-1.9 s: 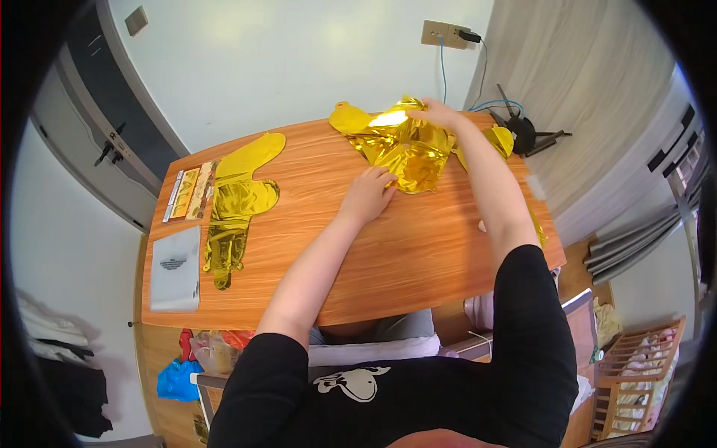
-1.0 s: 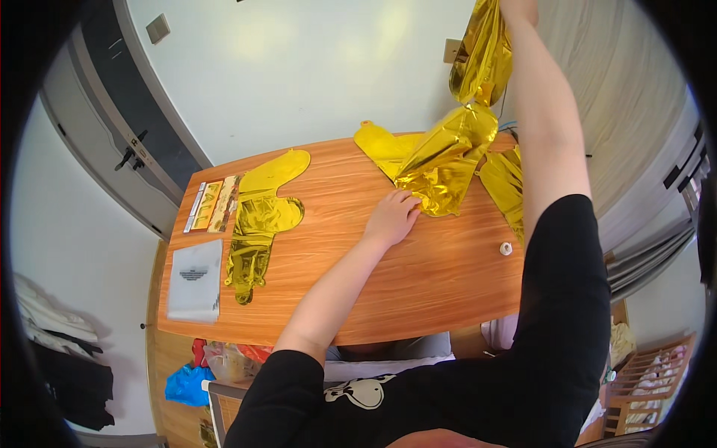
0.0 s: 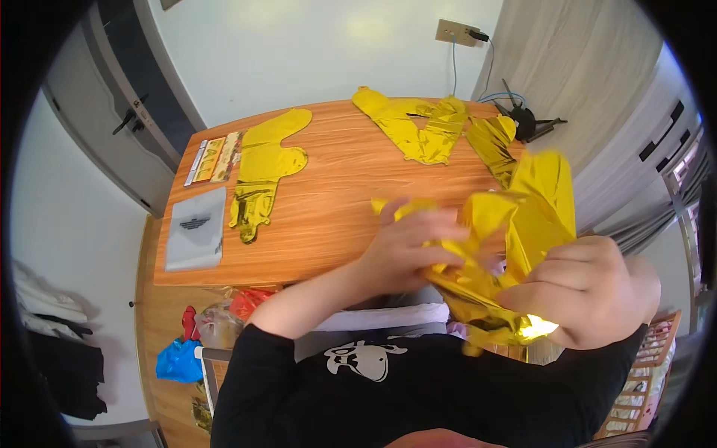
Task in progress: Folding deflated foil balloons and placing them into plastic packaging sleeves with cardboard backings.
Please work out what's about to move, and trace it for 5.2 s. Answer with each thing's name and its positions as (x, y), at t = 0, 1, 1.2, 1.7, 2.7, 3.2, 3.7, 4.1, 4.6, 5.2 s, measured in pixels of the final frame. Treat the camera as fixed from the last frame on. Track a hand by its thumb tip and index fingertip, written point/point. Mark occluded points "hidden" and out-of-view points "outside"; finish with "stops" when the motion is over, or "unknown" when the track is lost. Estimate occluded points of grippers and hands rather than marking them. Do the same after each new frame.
gold foil letter A balloon: (504, 252) (352, 210) (351, 206) (343, 192) stops
gold foil letter F balloon: (264, 162) (264, 162) (264, 162) (269, 160) (269, 161) (270, 162) (269, 163) (274, 162) (358, 57) (392, 186)
left hand: (442, 262)/(453, 237) (296, 212)/(289, 190) (274, 213)/(263, 189) (267, 227)/(229, 207) (267, 226)/(240, 210) (266, 226)/(239, 206) (266, 227)/(246, 210) (262, 231)/(243, 219) (264, 228)/(243, 216) (301, 247)/(295, 225)
right hand: (531, 308)/(510, 297) (393, 208)/(395, 181) (394, 203)/(396, 175) (263, 220)/(261, 212) (253, 190)/(262, 192) (248, 207)/(255, 201) (254, 205)/(260, 204) (265, 170)/(264, 171) (390, 55)/(393, 49) (397, 245)/(387, 235)

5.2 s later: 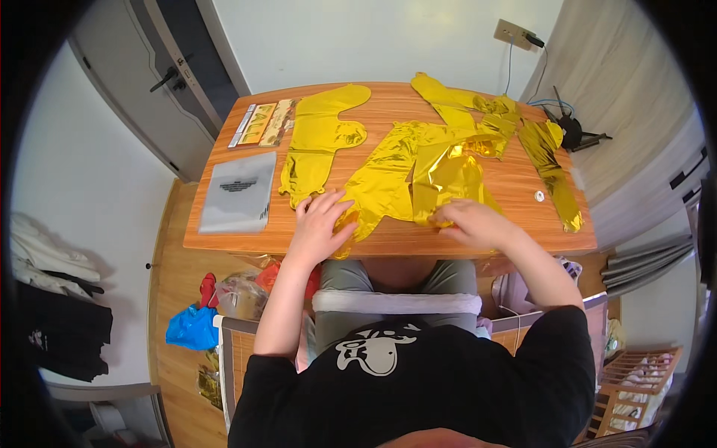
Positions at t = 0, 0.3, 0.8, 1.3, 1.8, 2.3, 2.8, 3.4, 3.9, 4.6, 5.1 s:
gold foil letter F balloon: (446, 174) (451, 182) (429, 180) (431, 174) stops
gold foil letter L balloon: (550, 170) (550, 170) (550, 170) (550, 170) (546, 167) (550, 167) (550, 168) (550, 169) (606, 119) (520, 260) (457, 211)
left hand: (351, 224)/(347, 201) (351, 233)/(350, 211) (345, 230)/(343, 208) (364, 214)/(369, 198) (537, 223)/(542, 217) (558, 210)/(558, 208) (557, 211)/(557, 208) (555, 208)/(559, 200) (557, 196)/(543, 168) (523, 264)/(527, 254) (448, 213)/(443, 171)
right hand: (449, 231)/(439, 220) (436, 235)/(433, 217) (413, 238)/(411, 217) (563, 212)/(564, 208) (562, 220)/(564, 217) (563, 220)/(566, 218) (563, 217)/(566, 218) (573, 199)/(572, 197) (634, 147)/(635, 140) (580, 268)/(542, 237) (507, 139)/(499, 129)

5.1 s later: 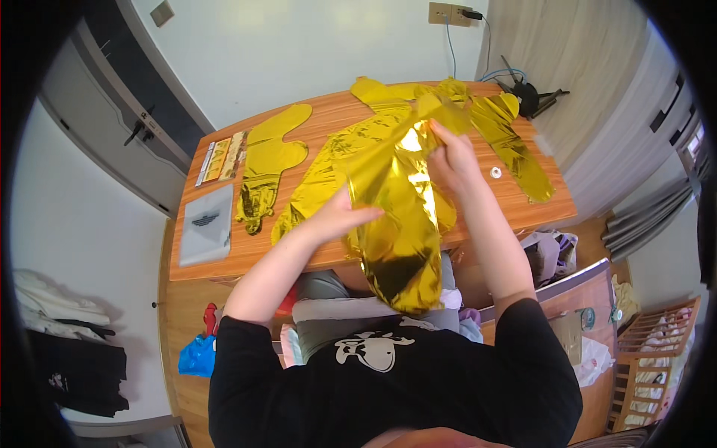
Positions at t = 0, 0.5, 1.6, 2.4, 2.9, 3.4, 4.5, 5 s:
gold foil letter F balloon: (364, 134) (364, 134) (364, 134) (364, 134) (364, 134) (357, 170) (349, 175) (357, 175)
gold foil letter L balloon: (398, 207) (383, 191) (373, 187) (375, 189) (379, 195) (383, 189) (352, 187) (339, 181)
left hand: (381, 211)/(375, 170) (357, 178)/(342, 153) (350, 176)/(343, 146) (342, 178)/(336, 146) (350, 191)/(344, 155) (349, 194)/(343, 158) unknown
right hand: (435, 122)/(428, 113) (406, 134)/(404, 138) (411, 193)/(405, 185) (413, 194)/(406, 184) (418, 183)/(414, 178) (405, 123)/(419, 110) (383, 112)/(397, 96) (362, 117)/(367, 116)

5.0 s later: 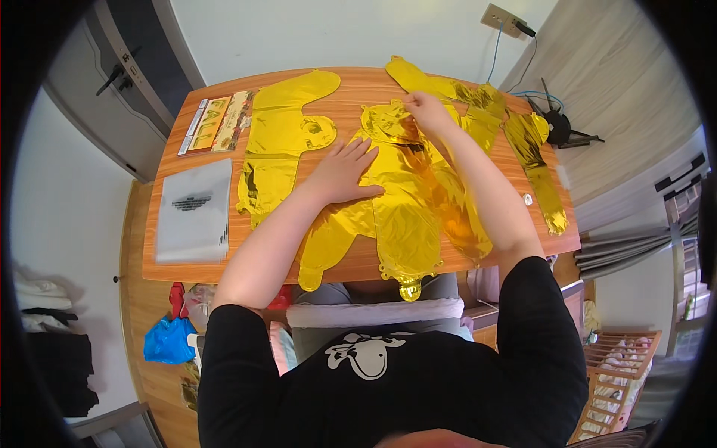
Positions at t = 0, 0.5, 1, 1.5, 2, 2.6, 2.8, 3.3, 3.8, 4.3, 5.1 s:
gold foil letter A balloon: (367, 208) (367, 208) (367, 208) (367, 208) (373, 209) (373, 209) (371, 209) (367, 210) (367, 210) (368, 208) (359, 195)
gold foil letter L balloon: (403, 193) (404, 194) (395, 166) stops
left hand: (378, 193)/(373, 148) (379, 193)/(374, 148) (380, 194)/(375, 147) (377, 194)/(372, 148) (377, 191)/(373, 147) (377, 191)/(373, 145) (377, 190)/(372, 145) (378, 193)/(372, 147) (377, 188)/(374, 144) (376, 187)/(373, 144) (403, 136)/(411, 119)
right hand: (398, 105)/(400, 103) (404, 121)/(404, 113) (392, 129)/(403, 104) (460, 178)/(469, 170) (477, 237)/(483, 222) (398, 256)/(396, 223) (414, 227)/(406, 211) (414, 178)/(414, 161) (402, 179)/(411, 152) (396, 188)/(409, 152) (388, 188)/(404, 150)

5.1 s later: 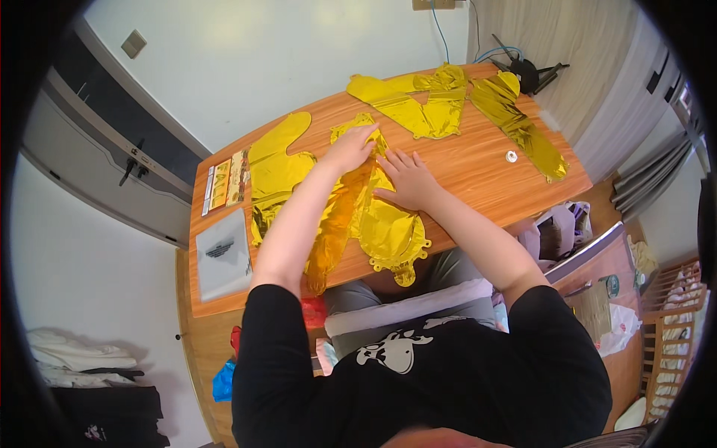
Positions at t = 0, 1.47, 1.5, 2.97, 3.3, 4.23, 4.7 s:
gold foil letter A balloon: (353, 207) (342, 193) (341, 194) (343, 196) (345, 197) (346, 203) (341, 204)
left hand: (375, 144)/(378, 127) (403, 222)/(411, 211) (404, 224)/(411, 213) (361, 220)/(382, 210) (369, 233)/(382, 229) (389, 241)/(398, 223) (397, 229)/(391, 213)

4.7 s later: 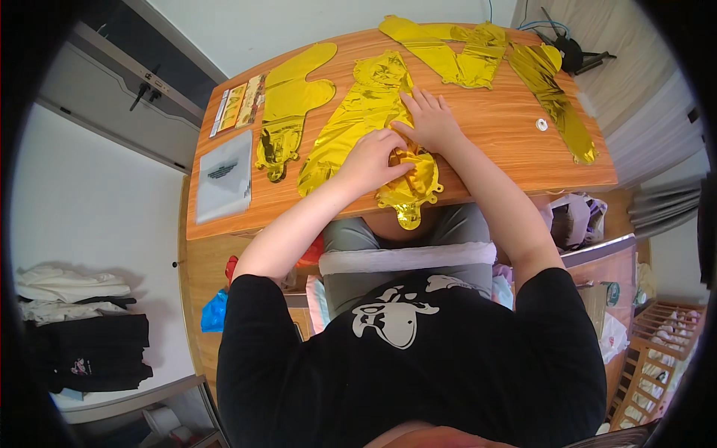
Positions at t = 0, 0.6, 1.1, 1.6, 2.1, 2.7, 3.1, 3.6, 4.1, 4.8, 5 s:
gold foil letter A balloon: (353, 134) (358, 131) (357, 131) (366, 142) (362, 143) (405, 148) (399, 143) (400, 141) (408, 140) stops
left hand: (409, 169)/(405, 152) (404, 187)/(395, 133) (407, 197)/(388, 122) (337, 148)/(324, 125) (309, 174)/(302, 164) (372, 103)/(373, 85) (369, 128)/(366, 99) (378, 140)/(370, 97) (376, 131)/(369, 94) (383, 139)/(378, 97) (387, 138)/(382, 100)

